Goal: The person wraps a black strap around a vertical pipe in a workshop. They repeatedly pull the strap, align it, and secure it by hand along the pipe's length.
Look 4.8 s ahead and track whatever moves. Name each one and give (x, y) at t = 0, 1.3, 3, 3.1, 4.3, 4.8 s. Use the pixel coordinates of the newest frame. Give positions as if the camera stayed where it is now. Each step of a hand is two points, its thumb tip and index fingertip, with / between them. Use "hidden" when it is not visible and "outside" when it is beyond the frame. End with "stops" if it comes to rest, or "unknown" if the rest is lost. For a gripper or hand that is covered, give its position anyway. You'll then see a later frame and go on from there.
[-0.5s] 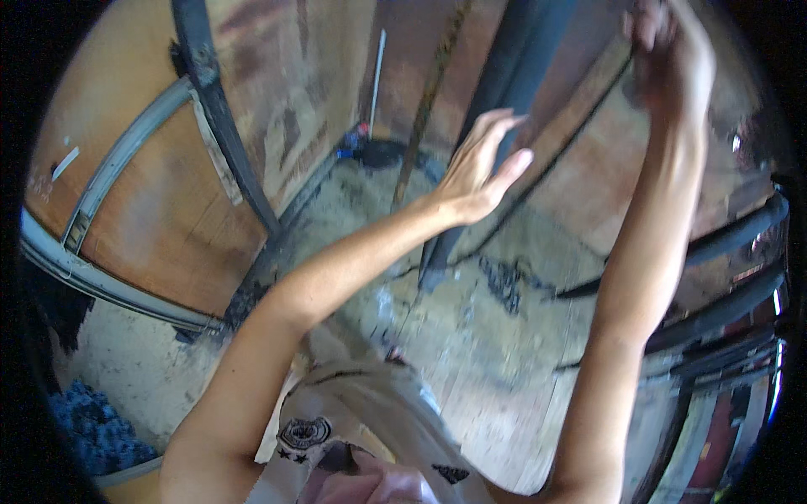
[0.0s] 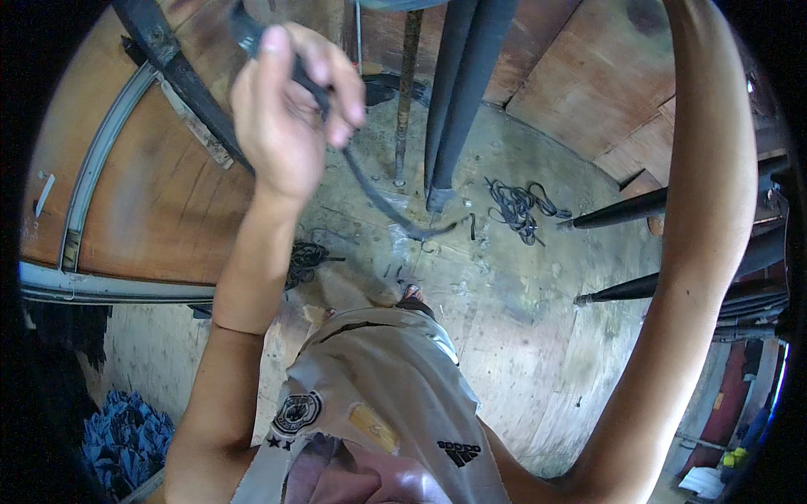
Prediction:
long black rubber strap: (357, 173) (522, 22) (432, 26) (430, 25) outside outside
left hand: (276, 39)/(335, 76) (410, 109)/(402, 107) (381, 86)/(392, 102) (384, 85)/(394, 102) (513, 122)/(513, 90) (387, 45)/(391, 75)

